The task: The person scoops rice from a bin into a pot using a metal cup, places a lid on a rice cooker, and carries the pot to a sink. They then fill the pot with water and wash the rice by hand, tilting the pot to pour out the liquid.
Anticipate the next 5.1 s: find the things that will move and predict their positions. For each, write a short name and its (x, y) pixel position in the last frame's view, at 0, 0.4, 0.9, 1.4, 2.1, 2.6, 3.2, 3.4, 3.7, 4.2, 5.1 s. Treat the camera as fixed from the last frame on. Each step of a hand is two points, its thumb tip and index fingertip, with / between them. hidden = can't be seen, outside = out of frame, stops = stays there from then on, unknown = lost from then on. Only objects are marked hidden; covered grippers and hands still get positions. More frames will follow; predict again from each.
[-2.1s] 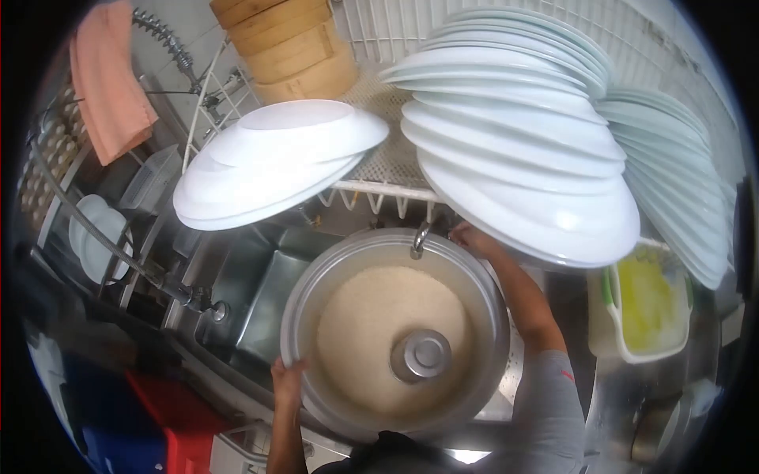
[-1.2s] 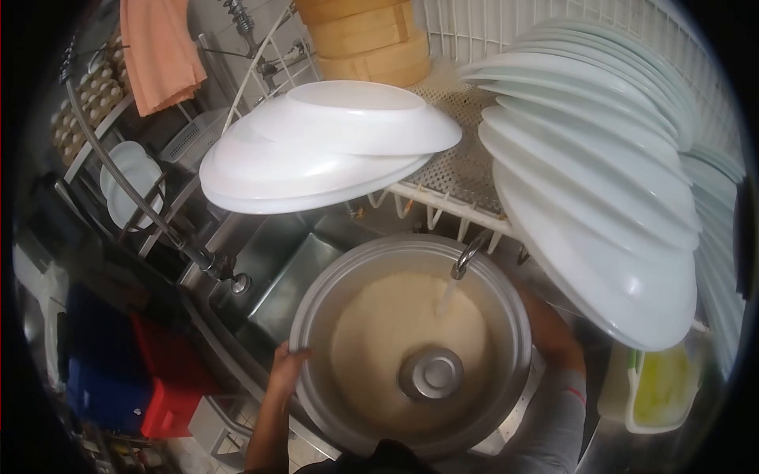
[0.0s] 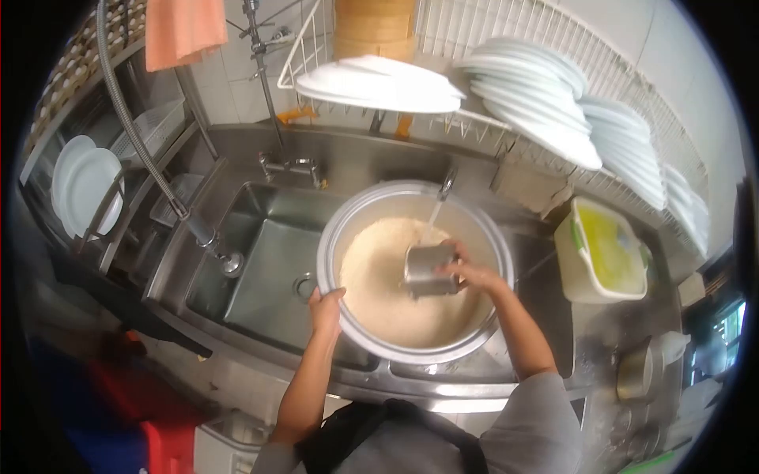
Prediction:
metal cup: (431, 270) (443, 249) (441, 234) (442, 283) (500, 24) (425, 49) stops
right hand: (438, 273)/(442, 248) (467, 238)/(440, 246) (471, 224)/(452, 230) (444, 289)/(453, 233) outside (403, 16)/(438, 20) (436, 227)/(432, 230) (426, 221)/(424, 225) (395, 250)/(413, 242) (375, 265)/(378, 243) (430, 265)/(444, 256)

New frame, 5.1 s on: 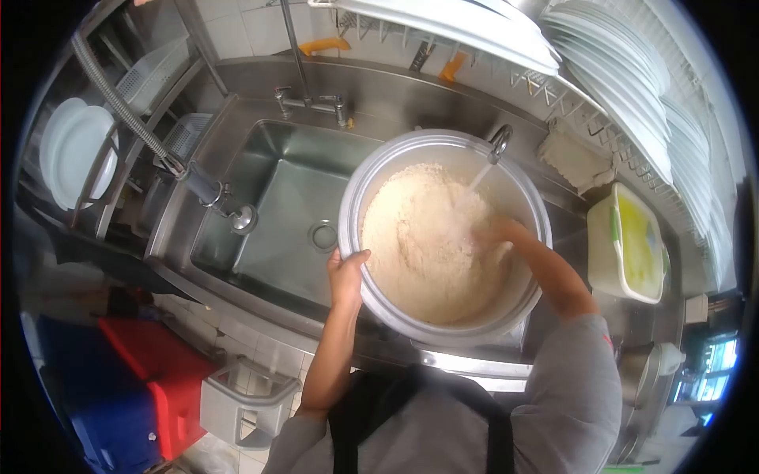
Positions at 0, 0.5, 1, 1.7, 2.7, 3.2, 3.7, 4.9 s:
right hand: (468, 232)/(481, 221) (402, 278)/(395, 258) (469, 251)/(470, 233) (394, 236)/(404, 228) (399, 211)/(412, 195) (419, 313)/(421, 281) (423, 208)/(438, 186) (436, 294)/(439, 266)

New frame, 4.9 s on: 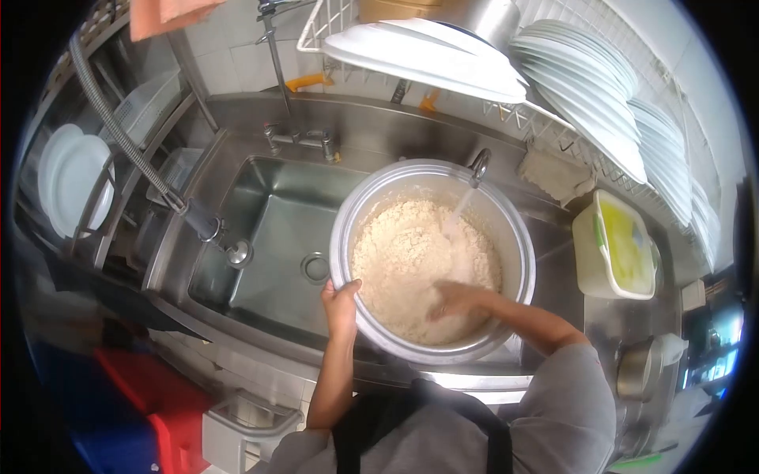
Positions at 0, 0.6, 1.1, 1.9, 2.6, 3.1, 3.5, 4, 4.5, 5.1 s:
right hand: (430, 316)/(430, 289) (427, 228)/(438, 214) (418, 331)/(414, 305) (455, 286)/(455, 285) (391, 221)/(397, 226) (419, 331)/(410, 315) (378, 245)/(381, 220) (414, 338)/(401, 313) (413, 230)/(421, 215) (399, 340)/(384, 319)

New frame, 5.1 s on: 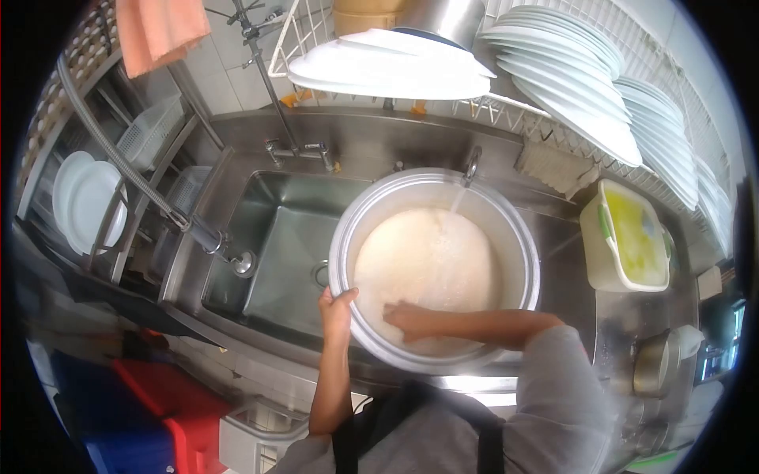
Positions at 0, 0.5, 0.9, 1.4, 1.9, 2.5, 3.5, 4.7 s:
large metal rice pot: (434, 271) (429, 270) (426, 271) (423, 267) stops
left hand: (356, 290)/(349, 279) (352, 292)/(349, 281) (354, 291)/(349, 280) (350, 295)/(347, 285) (351, 290)/(346, 280) (345, 301)/(342, 291) stops
right hand: (399, 342)/(384, 322) (424, 243)/(435, 225) (433, 344)/(428, 325) (384, 257)/(393, 236) (436, 322)/(440, 310) (379, 243)/(389, 222) (374, 288)/(374, 282) (371, 259)/(378, 240)

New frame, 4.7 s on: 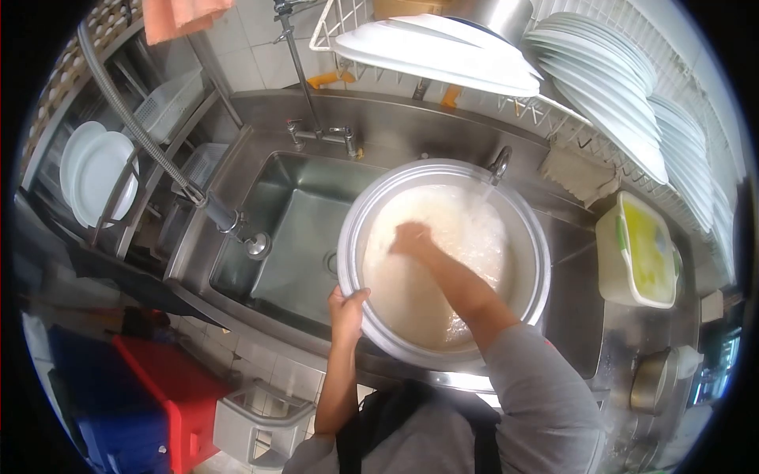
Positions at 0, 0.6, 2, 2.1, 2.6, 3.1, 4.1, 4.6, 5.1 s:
large metal rice pot: (444, 264) (450, 264) (445, 264) (446, 264) (442, 268) (456, 265) (451, 310) (460, 310) (470, 301)
left hand: (365, 291)/(362, 279) (368, 288)/(362, 275) (361, 294)/(354, 282) (365, 291)/(356, 279) (360, 294)/(349, 284) (363, 291)/(355, 280) (362, 335)/(351, 319) (384, 338)/(373, 319) (415, 335)/(405, 309)
right hand: (391, 250)/(399, 231) (457, 195)/(453, 196) (494, 194)/(492, 187) (495, 193)/(493, 186) (493, 188)/(492, 178) (543, 209)/(531, 210) (542, 267)/(536, 264) (538, 270)/(531, 269) (539, 276)/(528, 276)

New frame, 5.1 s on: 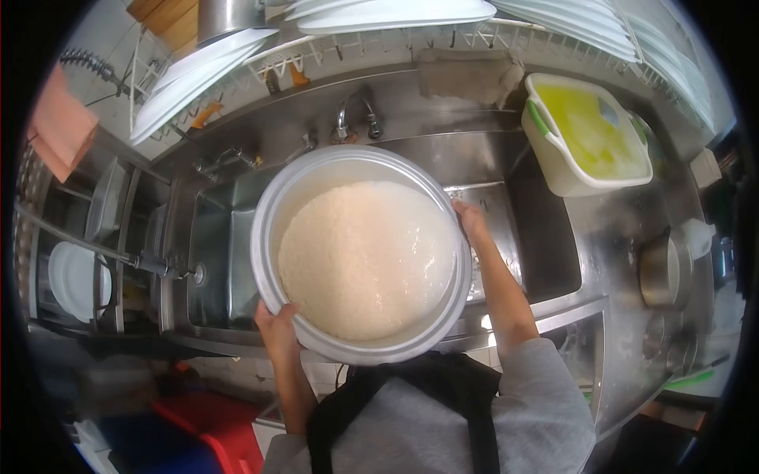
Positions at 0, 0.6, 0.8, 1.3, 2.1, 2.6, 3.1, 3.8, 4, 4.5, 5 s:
large metal rice pot: (361, 255) (377, 249) (377, 249) (379, 248) (383, 247) stops
left hand: (292, 305)/(280, 285) (316, 289)/(311, 272) (318, 289)/(312, 271) (327, 287)/(323, 270) (339, 287)/(336, 269) (339, 288)/(336, 271) (340, 288)/(337, 269) (347, 285)/(345, 265) (347, 284)/(344, 265) stops
right hand: (454, 200)/(445, 204) (465, 218)/(454, 225) (465, 219)/(455, 227) (464, 224)/(455, 230) (461, 226)/(449, 230) (462, 226)/(447, 230) (461, 227)/(446, 232) stops

